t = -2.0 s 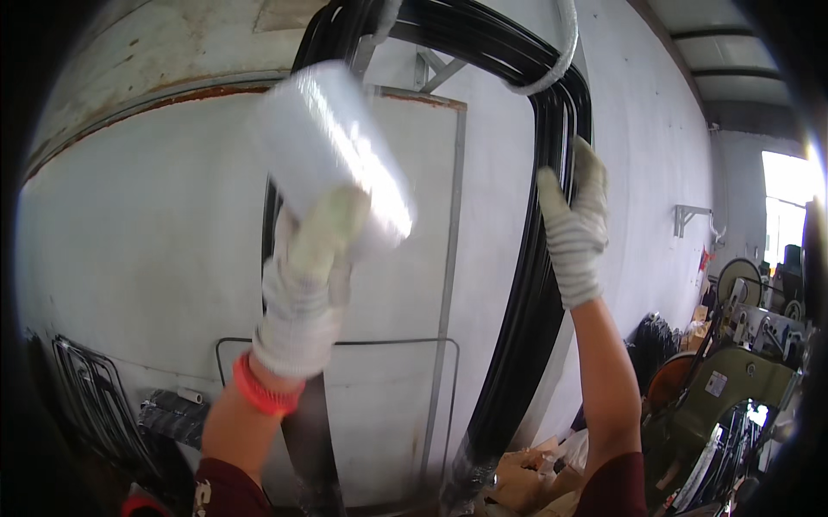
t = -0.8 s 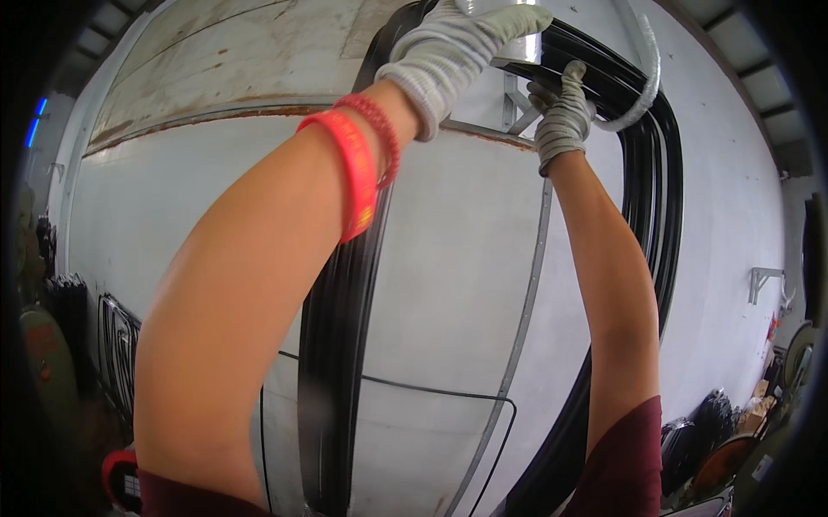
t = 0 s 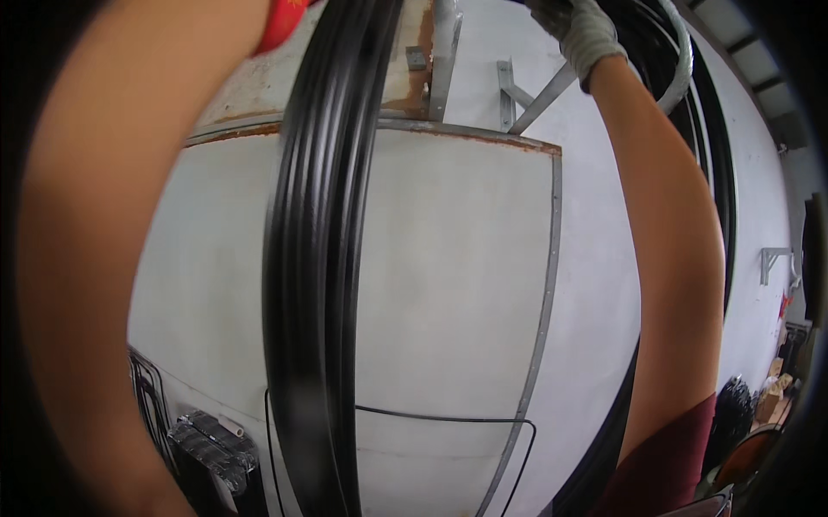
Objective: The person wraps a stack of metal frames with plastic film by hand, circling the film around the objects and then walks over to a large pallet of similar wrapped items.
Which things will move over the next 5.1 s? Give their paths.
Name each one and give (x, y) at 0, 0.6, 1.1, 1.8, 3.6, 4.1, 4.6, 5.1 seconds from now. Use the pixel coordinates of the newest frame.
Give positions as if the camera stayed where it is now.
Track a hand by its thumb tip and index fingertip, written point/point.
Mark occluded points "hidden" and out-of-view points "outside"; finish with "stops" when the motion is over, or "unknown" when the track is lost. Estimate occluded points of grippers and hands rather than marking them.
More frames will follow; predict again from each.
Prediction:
bundle of black U-shaped metal frames: (466, 6) (260, 230) (155, 345) (225, 464) outside outside stops
left hand: outside (460, 24)/(431, 11) (410, 79)/(384, 45) (248, 386)/(236, 232) outside outside outside outside
right hand: outside (576, 3)/(557, 10) (519, 107)/(524, 101) (404, 246)/(423, 214) outside outside (419, 515)/outside (429, 510)/outside

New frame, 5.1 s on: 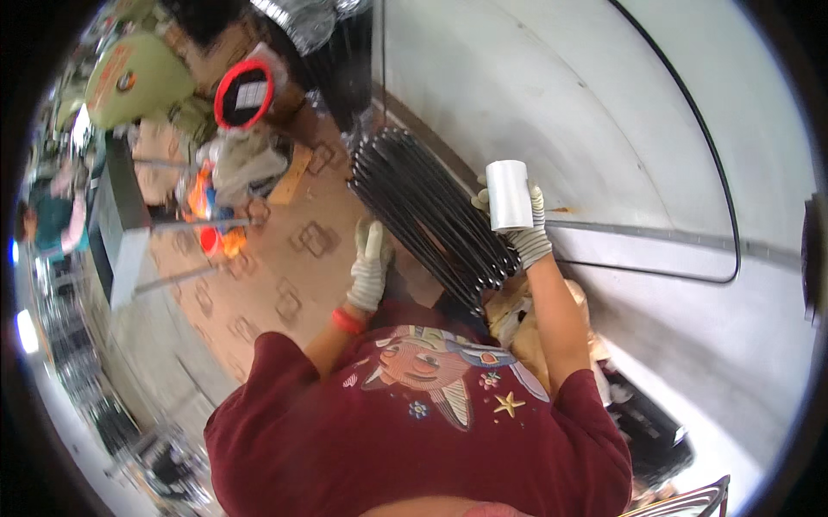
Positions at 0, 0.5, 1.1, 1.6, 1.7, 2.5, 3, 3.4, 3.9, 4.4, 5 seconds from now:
roll of clear stretch film: (508, 195) (469, 229) (404, 227) (404, 238) (408, 236) (386, 127) (347, 128) (347, 160) (325, 205) (334, 223) (340, 202)
bundle of black U-shaped metal frames: (431, 217) (400, 230) (363, 225) (375, 220) (373, 219) (379, 214) (378, 226) stops
left hand: (374, 225)/(377, 207) (332, 204)/(355, 177) (325, 222)/(349, 211) (336, 257)/(365, 244) (335, 258)/(365, 244) (311, 148)/(316, 132) (309, 196)/(296, 177) (309, 219)/(295, 191) (352, 239)/(288, 218) (315, 240)/(287, 209) (290, 174)/(299, 175)
right hand: (541, 184)/(495, 181) (502, 201)/(450, 198) (433, 206)/(386, 200) (432, 220)/(385, 208) (438, 216)/(385, 208) (407, 105)/(369, 106) (389, 90)/(326, 103) (386, 135)/(323, 122) (328, 234)/(320, 167) (367, 208)/(315, 171) (361, 193)/(332, 161)

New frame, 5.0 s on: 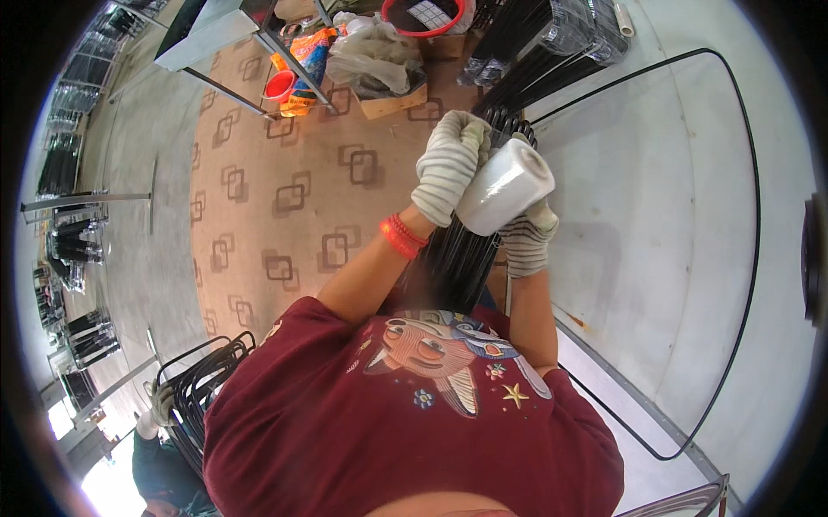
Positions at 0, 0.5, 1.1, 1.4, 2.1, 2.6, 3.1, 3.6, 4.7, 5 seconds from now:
roll of clear stretch film: (506, 187) (546, 172) (563, 167) (562, 157) (556, 163) (536, 179) (537, 190) hidden (459, 150) (461, 157)
bundle of black U-shaped metal frames: (459, 239) (459, 239) (459, 239) (459, 239) (459, 239) (459, 239) (493, 148) (485, 152) (479, 198) (479, 198)
left hand: (482, 120)/(485, 129) (478, 87)/(473, 82) (424, 66)/(415, 66) (430, 54)/(426, 56) (418, 105)/(423, 99) (456, 137)/(466, 137) (493, 116)/(499, 128) (490, 112)/(503, 126) (459, 165)/(469, 174) (472, 154)/(489, 163)
right hand: (544, 205)/(520, 148) (600, 181)/(537, 136) (604, 161)/(553, 138) (597, 141)/(552, 134) (560, 199)/(559, 138) (565, 164)/(539, 158) (532, 161)/(520, 153) (526, 172)/(515, 166) (494, 189)/(474, 178) (538, 187)/(527, 186)

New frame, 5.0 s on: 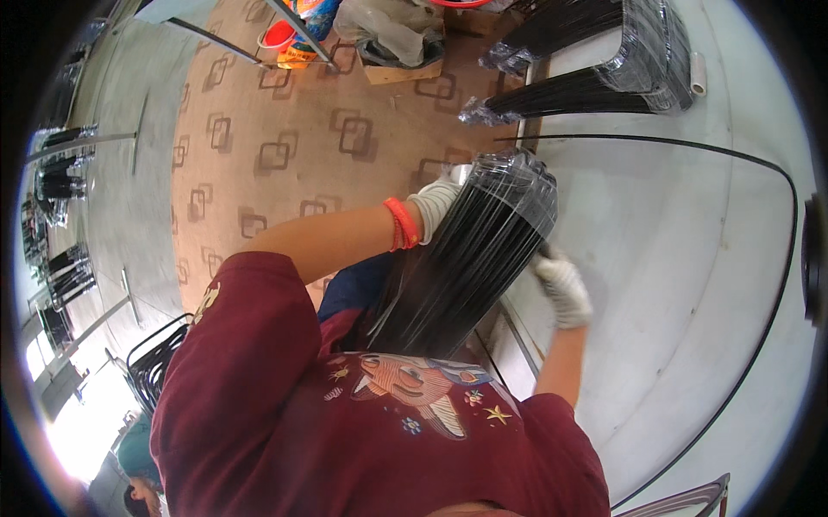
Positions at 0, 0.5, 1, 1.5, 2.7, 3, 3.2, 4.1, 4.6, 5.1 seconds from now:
roll of clear stretch film: (461, 177) (452, 194) (499, 97) (570, 138) (515, 280) (433, 207) (438, 196) (553, 126) (606, 244) (596, 208)
bundle of black U-shaped metal frames: (468, 255) (471, 262) (470, 271) (488, 257) (472, 261) (477, 254) (477, 254) (477, 254) (510, 258) (494, 261)
left hand: (474, 179)/(491, 191) (459, 174)/(467, 178) (464, 57)/(493, 73) (595, 102)/(580, 118) (561, 240)/(557, 229) (456, 136)/(449, 129) (458, 193)/(448, 207) (584, 87)/(571, 103) (559, 166)/(568, 176) (486, 239)/(481, 226)
right hand: (538, 247)/(526, 238) (472, 184)/(476, 175) (497, 161)/(496, 169) (618, 130)/(587, 128) (537, 246)/(521, 243) (473, 217)/(459, 213) (472, 214)/(459, 211) (596, 104)/(559, 101) (615, 220)/(601, 222) (494, 239)/(478, 239)

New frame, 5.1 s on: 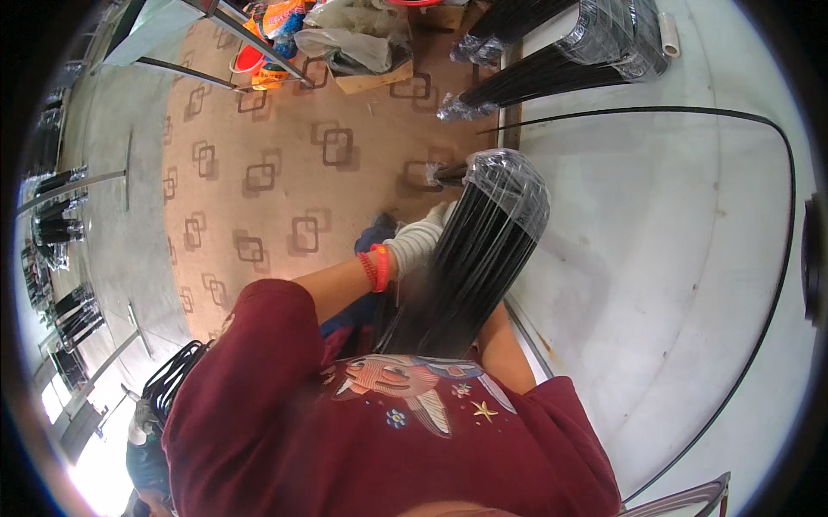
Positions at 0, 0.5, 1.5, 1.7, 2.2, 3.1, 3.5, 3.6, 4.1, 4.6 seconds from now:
roll of clear stretch film: (574, 189) (530, 126) (430, 210) (416, 222) (401, 177) (424, 247) (405, 243) (407, 242) (513, 332) (505, 342)
bundle of black U-shaped metal frames: (472, 256) (472, 256) (489, 259) (491, 279) stops
left hand: (466, 237)/(462, 223) (550, 125)/(534, 111) (519, 356)/(503, 326) (434, 194)/(407, 162) (412, 155)/(420, 126) (441, 252)/(435, 237) (413, 251)/(416, 232) (417, 246)/(418, 226) (498, 372)/(492, 294) (432, 254)/(436, 246)
right hand: (478, 235)/(463, 237) (606, 147)/(557, 133) (519, 257)/(500, 254) (467, 227)/(444, 226) (559, 262)/(543, 258) (470, 244)/(450, 234) (452, 241)/(432, 233) (453, 242)/(433, 232) (507, 350)/(515, 301) (478, 294)/(468, 279)

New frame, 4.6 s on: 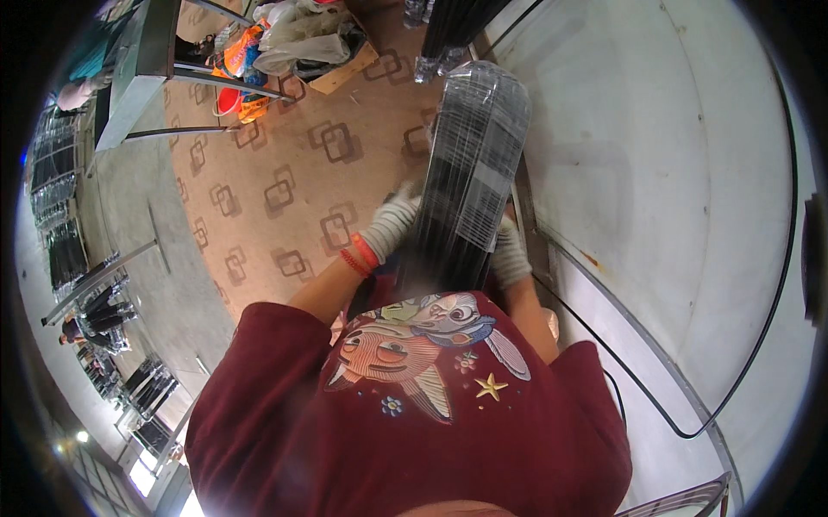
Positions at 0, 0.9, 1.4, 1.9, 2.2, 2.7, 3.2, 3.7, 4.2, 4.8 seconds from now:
roll of clear stretch film: (491, 219) (490, 245) (513, 262) (418, 216) (372, 276) (498, 315) (410, 276) (351, 249) (379, 339) (486, 318)
bundle of black U-shaped metal frames: (467, 178) (467, 178) (467, 178) (467, 178) (475, 207) (468, 211) (468, 211) (430, 210) (418, 211) (437, 242)
left hand: (421, 182)/(426, 176) (494, 287)/(452, 217) (423, 186)/(428, 176) (431, 228)/(432, 213) (390, 308)/(382, 264) (478, 348)/(468, 315) (401, 209)/(427, 219) (362, 271)/(351, 230) (366, 367)/(376, 317) (474, 355)/(479, 298)
right hand: (486, 211)/(475, 202) (475, 266)/(485, 222) (523, 256)/(510, 245) (442, 221)/(427, 215) (502, 223)/(496, 214) (517, 325)/(497, 299) (449, 223)/(446, 208) (451, 236)/(447, 230) (457, 268)/(491, 232) (500, 285)/(477, 259)

